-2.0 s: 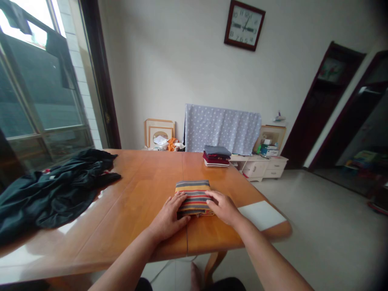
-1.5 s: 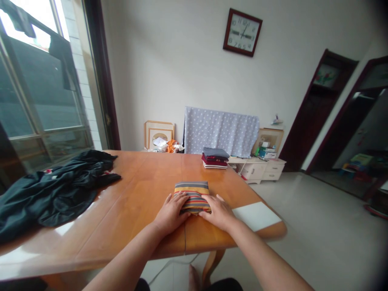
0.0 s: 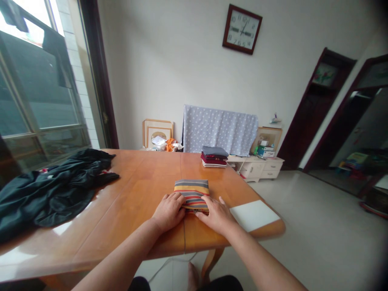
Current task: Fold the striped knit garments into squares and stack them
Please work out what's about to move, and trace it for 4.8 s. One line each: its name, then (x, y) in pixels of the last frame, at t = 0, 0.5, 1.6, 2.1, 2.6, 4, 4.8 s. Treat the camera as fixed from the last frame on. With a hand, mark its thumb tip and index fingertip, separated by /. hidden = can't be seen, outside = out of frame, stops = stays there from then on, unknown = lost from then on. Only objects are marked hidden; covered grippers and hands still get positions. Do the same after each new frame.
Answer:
left hand: (183, 209)/(185, 207) (190, 206)/(188, 202) (195, 212)/(189, 200) (192, 205)/(187, 198) (189, 211)/(187, 201) (188, 203)/(183, 208) (200, 204)/(199, 189)
right hand: (199, 213)/(202, 198) (202, 206)/(203, 199) (203, 202)/(203, 200) (203, 200)/(203, 200) (209, 211)/(201, 198) (207, 212)/(201, 198) (204, 182)/(203, 177)

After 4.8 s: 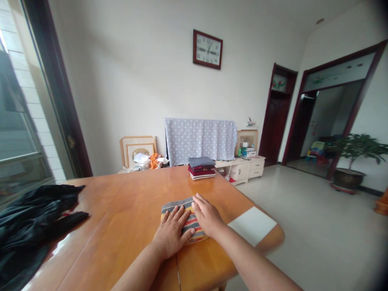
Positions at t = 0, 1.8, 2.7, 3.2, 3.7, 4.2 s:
folded multicolor striped knit garment: (187, 220) (184, 224) (184, 209) (186, 225) (189, 222) (192, 225)
right hand: (194, 204)/(193, 197) (195, 210)/(193, 204) (203, 211)/(196, 208) (217, 231)/(213, 224) (204, 217)/(208, 222) (208, 217)/(209, 221)

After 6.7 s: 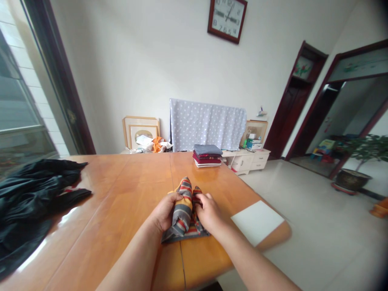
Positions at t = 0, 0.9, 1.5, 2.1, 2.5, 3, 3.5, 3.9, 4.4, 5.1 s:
folded multicolor striped knit garment: (185, 212) (191, 212) (192, 213) (194, 212) (192, 210) (189, 213) (188, 210) (187, 212) stops
left hand: (184, 198)/(189, 199) (198, 203)/(196, 203) (198, 203)/(197, 204) unknown
right hand: (199, 206)/(195, 197) (202, 202)/(198, 191) (205, 217)/(202, 216) (211, 226)/(213, 225) (212, 226)/(218, 228) (214, 198)/(214, 205) (199, 186)/(199, 186) (198, 190)/(196, 184) (189, 205)/(192, 192) (194, 203)/(197, 192)

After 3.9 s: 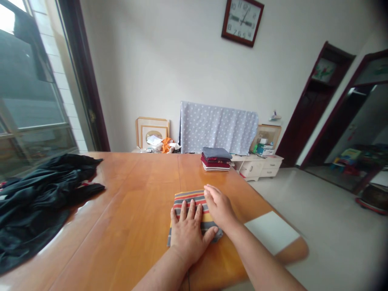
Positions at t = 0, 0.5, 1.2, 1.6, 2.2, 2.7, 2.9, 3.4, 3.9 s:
folded multicolor striped knit garment: (194, 215) (196, 216) (195, 218) (194, 218) (200, 222) (196, 219) stops
left hand: (216, 229)/(202, 205) (193, 215)/(193, 202) (193, 213)/(187, 197) (191, 212)/(185, 198) (197, 234)/(204, 222) (203, 241)/(208, 225) (198, 238)/(204, 226) (199, 239)/(205, 232) (204, 247)/(206, 245)
right hand: (207, 193)/(204, 187) (197, 208)/(200, 195) (202, 207)/(204, 196) (202, 209)/(204, 196) (225, 211)/(220, 206) (223, 238)/(216, 221) (224, 237)/(217, 229) (223, 242)/(221, 223) (223, 237)/(219, 227)

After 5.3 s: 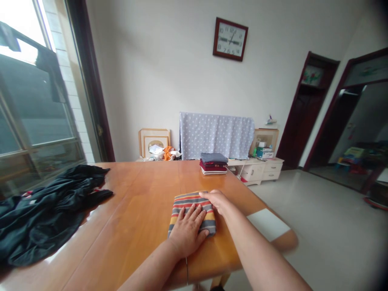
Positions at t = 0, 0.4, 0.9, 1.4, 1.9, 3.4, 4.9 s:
left hand: (208, 233)/(208, 213) (208, 233)/(208, 212) (208, 233)/(209, 211) (208, 232)/(209, 210) (208, 231)/(208, 210) (209, 231)/(211, 211) (204, 209)/(201, 200)
right hand: (200, 194)/(203, 196) (202, 197)/(202, 195) (198, 195)/(199, 195) (196, 194)/(195, 192) (198, 192)/(198, 195) (196, 195)/(197, 195) (196, 210)/(198, 197)

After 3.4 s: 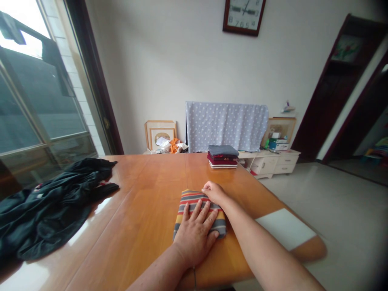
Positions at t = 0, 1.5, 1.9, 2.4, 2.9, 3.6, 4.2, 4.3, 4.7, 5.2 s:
left hand: (219, 234)/(220, 212) (212, 209)/(209, 198) (211, 212)/(206, 198) (189, 192)/(191, 188) (193, 203)/(193, 193) (207, 231)/(202, 199) (204, 235)/(200, 197) (204, 232)/(200, 197) (200, 211)/(204, 198) (208, 232)/(211, 209)
right hand: (203, 191)/(205, 192) (203, 208)/(205, 193) (203, 210)/(205, 194) (198, 211)/(205, 193) unknown

